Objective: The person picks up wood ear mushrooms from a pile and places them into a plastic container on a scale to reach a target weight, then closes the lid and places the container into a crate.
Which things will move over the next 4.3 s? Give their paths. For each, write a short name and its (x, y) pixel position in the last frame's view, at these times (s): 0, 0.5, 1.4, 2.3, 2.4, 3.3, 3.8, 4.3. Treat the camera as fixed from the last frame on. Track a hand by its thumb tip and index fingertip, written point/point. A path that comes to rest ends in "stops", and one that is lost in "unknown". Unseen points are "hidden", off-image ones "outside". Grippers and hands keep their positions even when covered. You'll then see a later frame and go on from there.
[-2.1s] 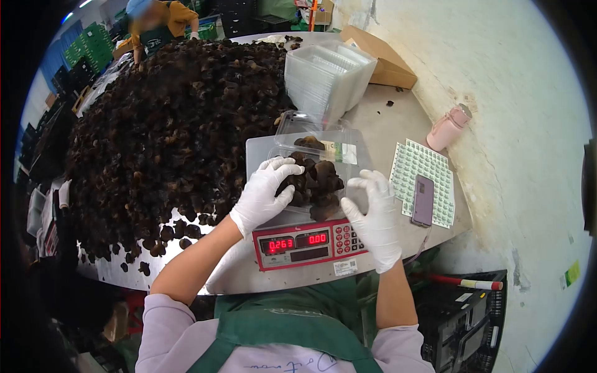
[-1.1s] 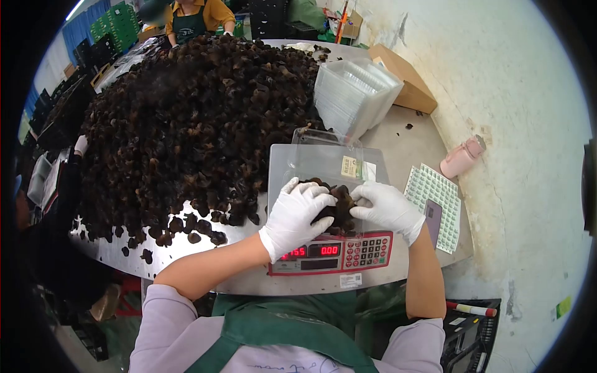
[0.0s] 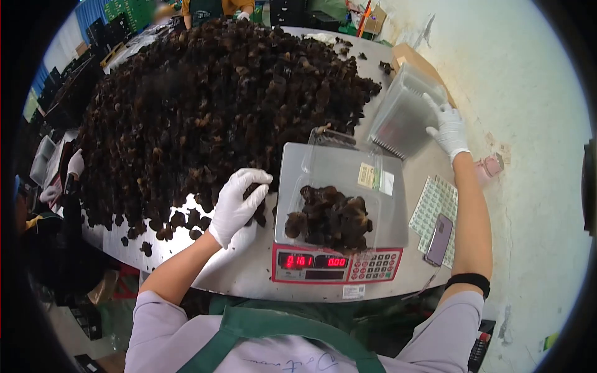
clear plastic clamshell container: (330, 210) (330, 210) (330, 210) (355, 218) (357, 220) (343, 209) (347, 210) (342, 211)
left hand: (264, 188)/(266, 180) (280, 223)/(290, 210) (226, 198)/(229, 203) (334, 227)/(344, 195) (338, 230)/(346, 196) (305, 206)/(306, 174) (337, 206)/(342, 196) (298, 232)/(284, 179)
right hand: (430, 128)/(424, 95) (396, 216)/(398, 199) (393, 254)/(394, 242) (394, 258)/(395, 250) (391, 256)/(392, 246) (411, 177)/(398, 173) (407, 179)/(395, 173) (420, 170)/(398, 165)

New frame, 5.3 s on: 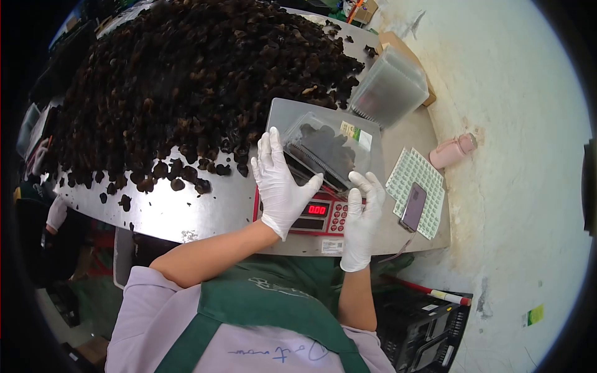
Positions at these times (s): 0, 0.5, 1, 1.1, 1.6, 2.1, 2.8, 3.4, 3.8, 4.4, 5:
clear plastic clamshell container: (324, 157) (326, 153) (328, 154) (327, 156) (323, 157) (457, 326) hidden hidden hidden hidden hidden
left hand: (313, 175)/(269, 128) (280, 145)/(280, 133) (288, 159)/(287, 156) (286, 163)/(286, 159) (286, 179)/(284, 171) (315, 231)/(320, 217) (264, 191)/(268, 192) (191, 184)/(196, 182) (172, 176)/(177, 172) (224, 157)/(225, 141) (224, 134)/(228, 122)
right hand: (352, 190)/(354, 177) (355, 187)/(356, 182) (357, 190)/(355, 183) (360, 189)/(355, 185) (366, 195)/(362, 187) (477, 344)/(482, 329) (453, 363)/(457, 367) (409, 69)/(407, 64) (413, 80)/(418, 80) (310, 194)/(314, 171) (318, 201)/(320, 183)

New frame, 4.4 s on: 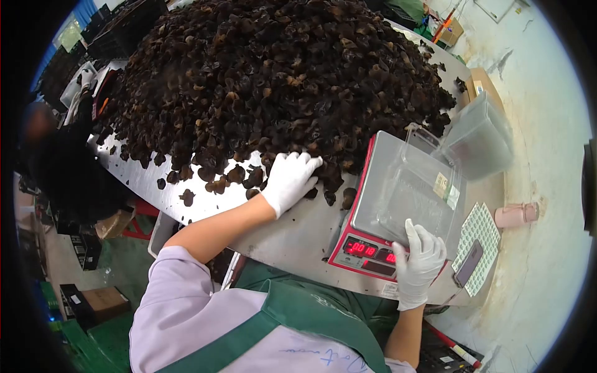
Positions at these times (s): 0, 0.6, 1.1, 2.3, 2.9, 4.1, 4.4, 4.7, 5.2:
handful of wood ear mushrooms: hidden (315, 145) (283, 150) (411, 214) (411, 214) hidden hidden hidden hidden
handful of wood ear mushrooms: hidden hidden hidden (317, 178) (310, 182) (410, 206) stops
left hand: (313, 179)/(318, 162) (315, 152)/(322, 140) (269, 122)/(297, 127) (331, 193)/(343, 148) (314, 173)/(317, 168) (293, 215)/(289, 176) (321, 211)/(319, 161) (306, 199)/(309, 184) (319, 178)/(336, 171)
right hand: (396, 246)/(408, 226) (406, 261)/(415, 246) (395, 256)/(397, 241) (413, 261)/(415, 249) (426, 272)/(430, 261) (425, 271)/(428, 261) (423, 270)/(425, 260) (422, 273)/(425, 262) (426, 278)/(429, 268)

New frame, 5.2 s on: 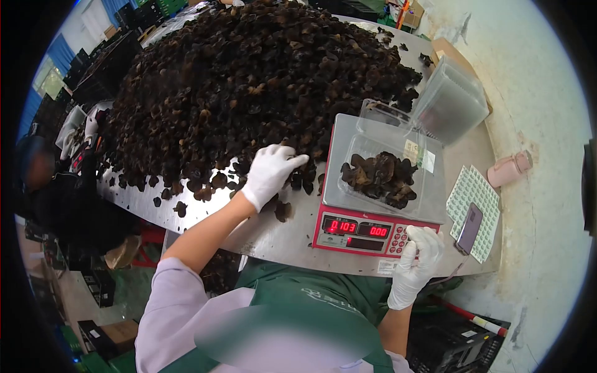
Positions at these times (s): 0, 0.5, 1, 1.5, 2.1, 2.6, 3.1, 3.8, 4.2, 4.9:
dark wood ear mushroom piece: (300, 166) (284, 176) (277, 210) (282, 219) (285, 218) (290, 179) (380, 172) hidden hidden hidden
small clump of wood ear mushrooms: hidden hidden hidden hidden hidden hidden hidden (275, 176) (317, 153) (371, 164)
left hand: (289, 168)/(303, 159) (286, 182)/(278, 183) (280, 215)/(279, 204) (286, 228)/(289, 217) (286, 218)/(288, 212) (295, 185)/(292, 172) (376, 175)/(390, 166) (277, 169)/(279, 172) (321, 137)/(325, 136) (359, 173)/(365, 159)
right hand: (410, 241)/(410, 230) (332, 239)/(328, 229) (289, 220)/(290, 213) (293, 227)/(297, 224) (300, 220)/(302, 216) (406, 270)/(408, 284) (413, 284)/(410, 288) (419, 261)/(411, 265) (417, 256)/(410, 258) (418, 221)/(429, 205)

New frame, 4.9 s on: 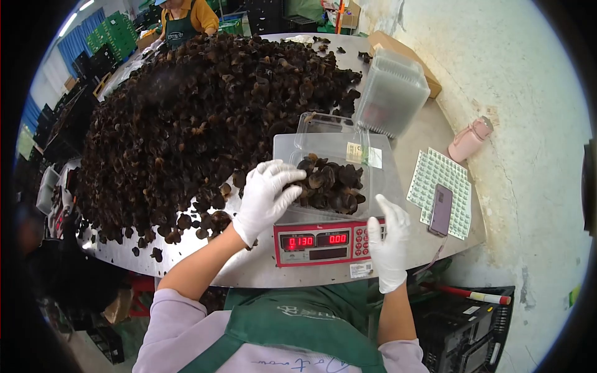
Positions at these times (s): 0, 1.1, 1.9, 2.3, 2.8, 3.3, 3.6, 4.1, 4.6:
handful of wood ear mushrooms: hidden (230, 226) (221, 231) (229, 218) (344, 189) hidden hidden hidden hidden
dark wood ear mushroom piece: hidden hidden hidden hidden hidden hidden hidden (311, 177) (246, 170)
left hand: (297, 189)/(301, 174) (228, 219)/(230, 215) (235, 249)/(226, 223) (233, 218)/(231, 205) (348, 210)/(358, 179) (243, 203)/(247, 196) (258, 192)/(262, 177) (309, 187)/(317, 174) (244, 173)/(246, 162)
right hand: (371, 220)/(378, 201) (387, 239)/(384, 230) (376, 233)/(371, 223) (386, 237)/(382, 227) (393, 225)/(389, 218) (382, 200)/(379, 192) (370, 184)/(367, 176) (344, 192)/(342, 174) (368, 198)/(365, 186)

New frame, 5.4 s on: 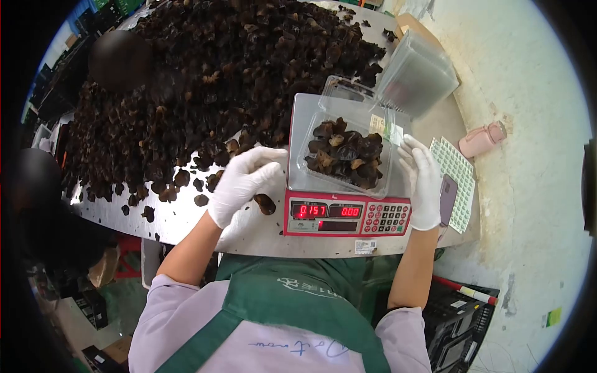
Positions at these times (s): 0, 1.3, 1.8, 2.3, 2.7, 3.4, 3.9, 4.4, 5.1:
small clump of wood ear mushrooms: hidden hidden hidden hidden (302, 133) (323, 149) hidden hidden hidden

